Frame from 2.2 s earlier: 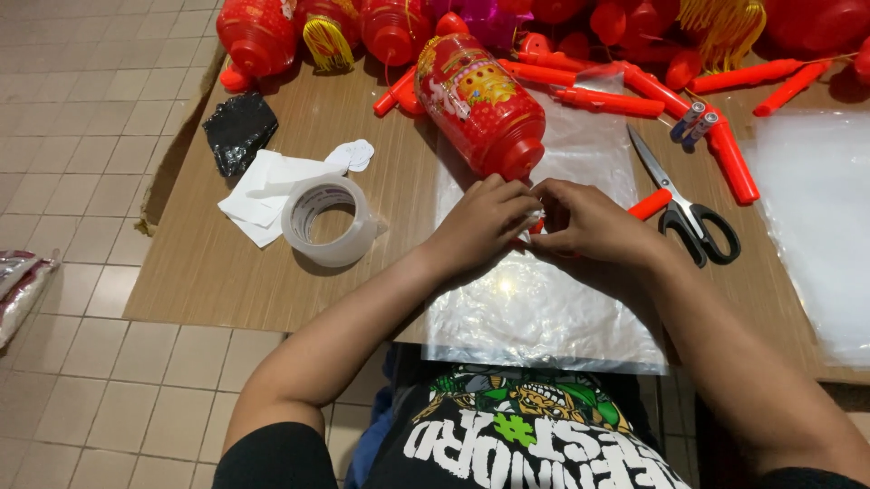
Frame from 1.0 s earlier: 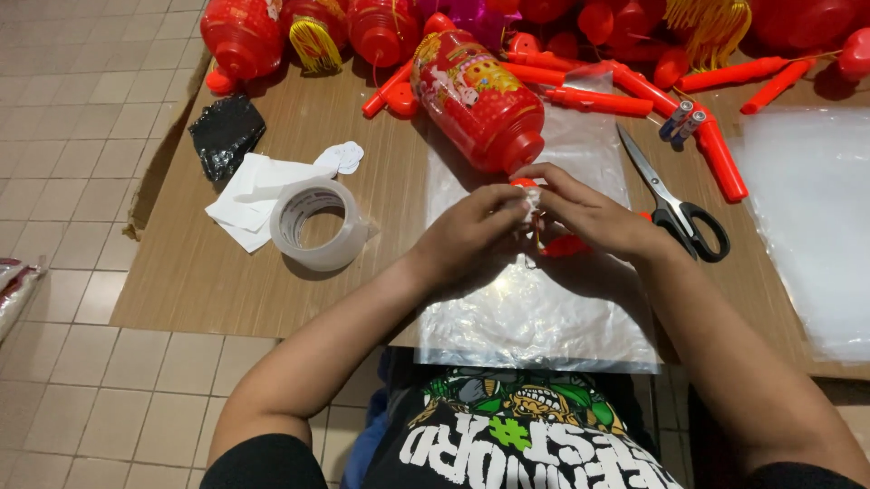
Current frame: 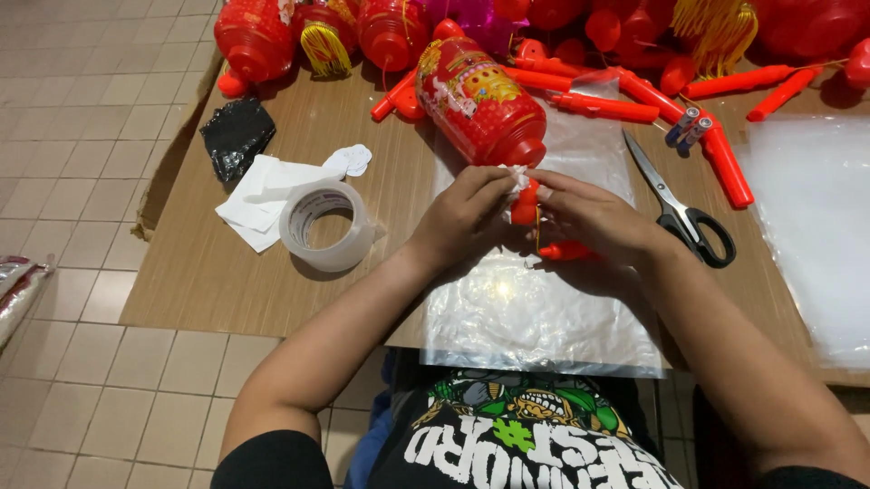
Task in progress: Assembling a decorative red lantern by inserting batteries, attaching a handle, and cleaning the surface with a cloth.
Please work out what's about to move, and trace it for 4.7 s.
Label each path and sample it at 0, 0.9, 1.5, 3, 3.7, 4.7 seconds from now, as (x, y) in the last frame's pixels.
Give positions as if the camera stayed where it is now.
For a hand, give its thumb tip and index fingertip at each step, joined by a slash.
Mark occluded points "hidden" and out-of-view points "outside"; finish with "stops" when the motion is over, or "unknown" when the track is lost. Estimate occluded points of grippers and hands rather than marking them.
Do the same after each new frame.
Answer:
red printed lantern with yellow tassel: (481, 105) (481, 105) (481, 105) (503, 144) (468, 158) (475, 176)
crumpled white wiping cloth: (515, 185) (531, 188) (522, 182) (484, 144) (521, 189) (441, 135)
red heart-shaped plastic piece: (525, 202) (546, 210) (536, 206) (575, 283) stops
left hand: (518, 205)/(520, 180) (532, 235)/(540, 205) (526, 215)/(529, 192) (481, 171)/(482, 148) (518, 201)/(524, 171) (442, 126)/(442, 105)
right hand: (549, 196)/(518, 175) (550, 184)/(519, 175) (545, 189)/(536, 176) (551, 217)/(584, 175) (517, 246)/(542, 193) (499, 254)/(541, 180)

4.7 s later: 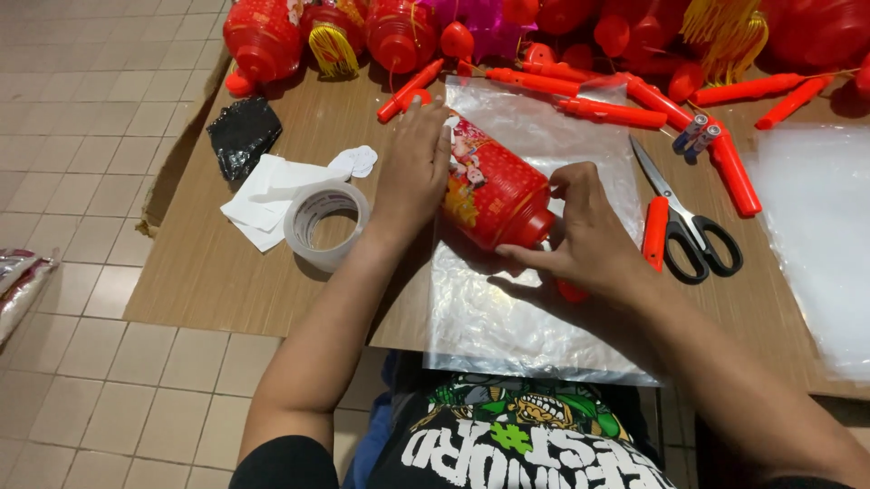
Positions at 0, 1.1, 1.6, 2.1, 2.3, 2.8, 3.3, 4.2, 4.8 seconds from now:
red printed lantern with yellow tassel: (481, 181) (506, 178) (499, 161) (510, 179) (499, 169) (508, 171) (501, 183) (509, 171) (504, 174)
crumpled white wiping cloth: (447, 139) (496, 126) (558, 155) (530, 142) (556, 160) (498, 94) (494, 97) (501, 115) (495, 95)
left hand: (448, 131)/(449, 109) (497, 119)/(506, 98) (553, 155)/(556, 142) (533, 133)/(533, 112) (549, 154)/(551, 124) (502, 92)/(505, 84) (498, 93)/(499, 78) (504, 111)/(511, 85) (499, 89)/(501, 68)
right hand: (503, 259)/(547, 186) (514, 263)/(543, 171) (526, 247)/(560, 156) (521, 250)/(549, 157) (520, 251)/(549, 154) (513, 238)/(551, 158) (510, 259)/(546, 174) (516, 242)/(559, 162) (518, 268)/(544, 174)

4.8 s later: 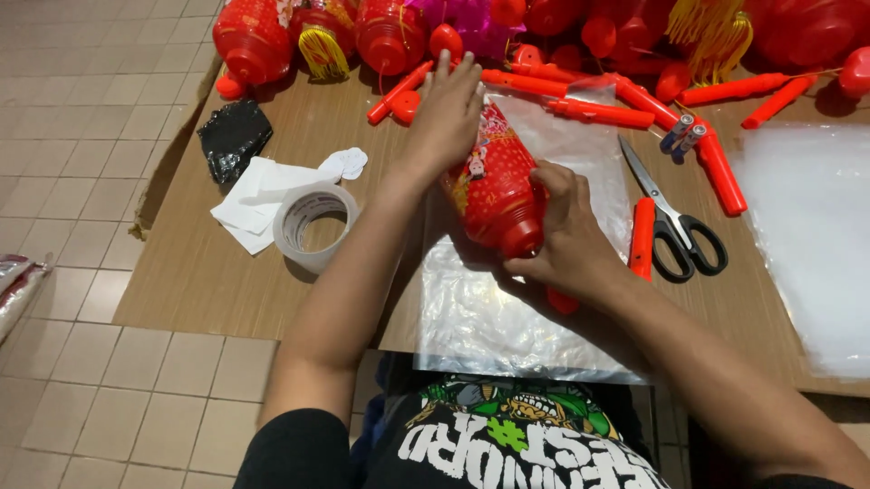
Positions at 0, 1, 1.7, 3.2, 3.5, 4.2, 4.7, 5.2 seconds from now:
crumpled white wiping cloth: (481, 98) (546, 163) (500, 136) (483, 112) (475, 107) (469, 100) (464, 94) (533, 171)
left hand: (485, 93)/(487, 71) (538, 159)/(546, 135) (503, 134)/(501, 104) (491, 108)/(490, 85) (480, 106)/(485, 85) (521, 149)/(521, 141) (458, 92)/(469, 78) (527, 168)/(536, 139)
right hand: (506, 269)/(529, 176) (503, 248)/(548, 156) (502, 271)/(516, 181) (506, 268)/(526, 178) (495, 263)/(530, 171) (511, 273)/(533, 177) (496, 273)/(532, 170) (510, 269)/(543, 168)

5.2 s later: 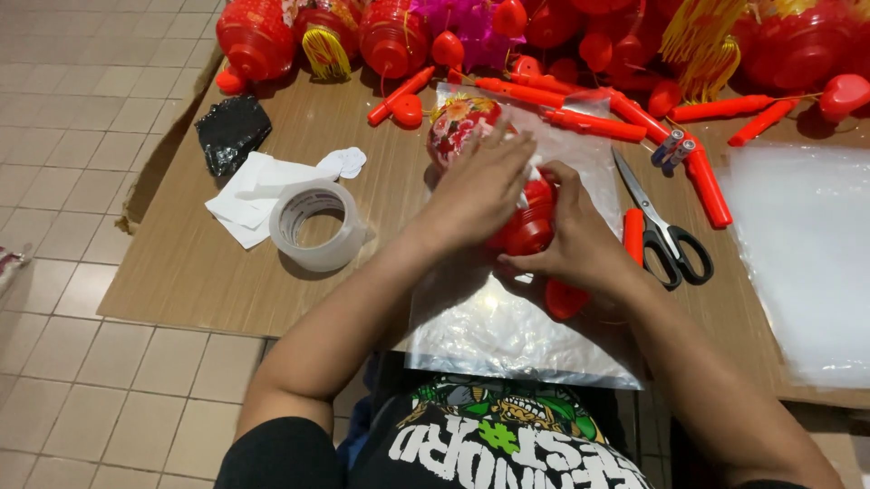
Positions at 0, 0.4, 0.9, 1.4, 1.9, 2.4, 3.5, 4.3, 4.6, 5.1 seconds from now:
crumpled white wiping cloth: (530, 177) (536, 182) (462, 101) (532, 175) (539, 174) (483, 108) (484, 109) (482, 119) (537, 180) (471, 110)
left hand: (525, 172)/(534, 146) (526, 170)/(538, 141) (462, 92)/(461, 81) (526, 169)/(529, 136) (536, 169)/(536, 138) (484, 97)/(479, 75) (489, 108)/(487, 86) (488, 119)/(489, 92) (530, 177)/(538, 147) (473, 107)/(475, 84)
right hand: (505, 270)/(541, 173) (512, 269)/(541, 176) (502, 269)/(535, 179) (514, 265)/(539, 175) (514, 264)/(532, 175) (498, 251)/(533, 172) (500, 268)/(524, 184) (496, 268)/(528, 177) (500, 264)/(538, 172) (496, 259)/(532, 174)

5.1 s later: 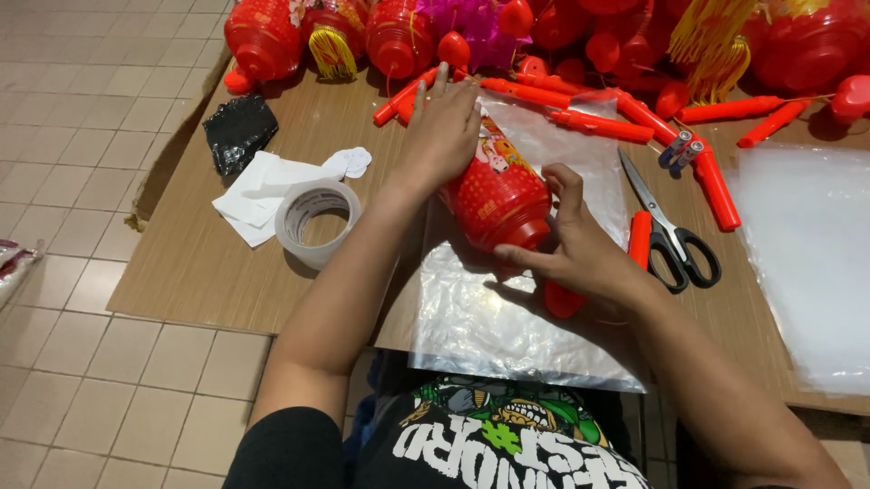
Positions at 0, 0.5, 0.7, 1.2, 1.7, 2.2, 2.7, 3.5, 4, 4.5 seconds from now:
red printed lantern with yellow tassel: (492, 179) (487, 176) (494, 182) (500, 180) (522, 217) (551, 153) (571, 138) (543, 147) (557, 137) (539, 148)
crumpled white wiping cloth: (477, 107) (524, 176) (475, 123) (490, 140) (518, 150) (545, 110) (578, 152) (592, 145) (582, 149) (573, 155)
red heart-shaped plastic piece: (563, 297) (563, 297) (563, 297) (563, 297) (563, 297) (582, 291) (524, 266) (547, 257) (547, 244) (545, 239)
red plastic lantern handle: (639, 243) (639, 243) (639, 243) (639, 243) (636, 273) (633, 303) (603, 277) (618, 250) stops
left hand: (479, 105)/(481, 81) (518, 171)/(526, 144) (480, 120)/(478, 91) (497, 125)/(497, 99) (515, 142)/(530, 121) (544, 130)/(546, 92) (577, 202)/(586, 169) (590, 174)/(607, 144) (574, 196)/(586, 162) (559, 177)/(581, 161)
right hand: (500, 258)/(537, 172) (507, 257)/(548, 169) (509, 262)/(538, 174) (514, 259)/(543, 172) (535, 206)/(547, 178) (538, 224)/(595, 130) (532, 237)/(590, 127) (536, 209)/(603, 130) (539, 210)/(622, 111) (529, 209)/(597, 123)

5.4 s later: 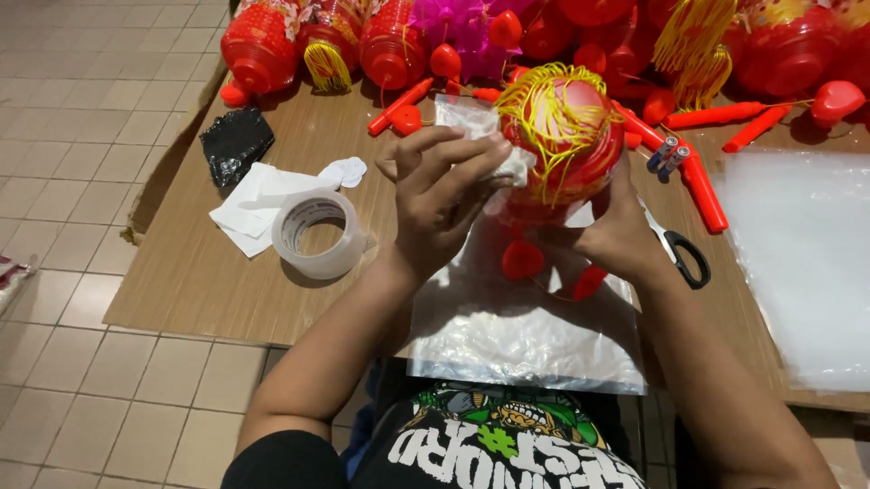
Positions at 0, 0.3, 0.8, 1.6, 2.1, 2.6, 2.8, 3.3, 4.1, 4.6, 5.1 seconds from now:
red printed lantern with yellow tassel: (560, 143) (547, 161) (495, 218) (558, 136) (528, 182) (512, 168) (535, 147) (541, 156) (539, 159) (534, 159) (538, 146)
crumpled white wiping cloth: (513, 164) (496, 124) (536, 183) (536, 197) (563, 153) (471, 112) (459, 141) (500, 153) (503, 153) (488, 139) (541, 196)
red heart-shaped plastic piece: (522, 259) (519, 263) (522, 257) (527, 247) (530, 242) (533, 237) (538, 229) (531, 227) (536, 226) hidden hidden
red plastic lantern handle: (593, 277) (590, 281) (611, 255) (586, 276) (602, 252) (606, 253) (584, 266) (576, 263) (574, 256) (568, 253) (569, 248)
left hand: (503, 177)/(499, 144) (498, 132)/(503, 109) (531, 179)/(542, 168) (527, 210)/(528, 194) (557, 161)/(554, 148) (475, 115)/(473, 113) (475, 151)/(472, 136) (495, 163)/(495, 141) (494, 160)/(494, 139) (481, 152)/(482, 132) (521, 204)/(528, 182)
right hand: (532, 241)/(583, 135) (527, 247)/(560, 138) (521, 259)/(536, 158) (531, 225)/(596, 130) (535, 221)/(564, 138) (528, 231)/(567, 133) (529, 217)/(600, 114) (523, 215)/(597, 116) (528, 213)/(592, 116) (536, 206)/(587, 117) (541, 206)/(598, 116)

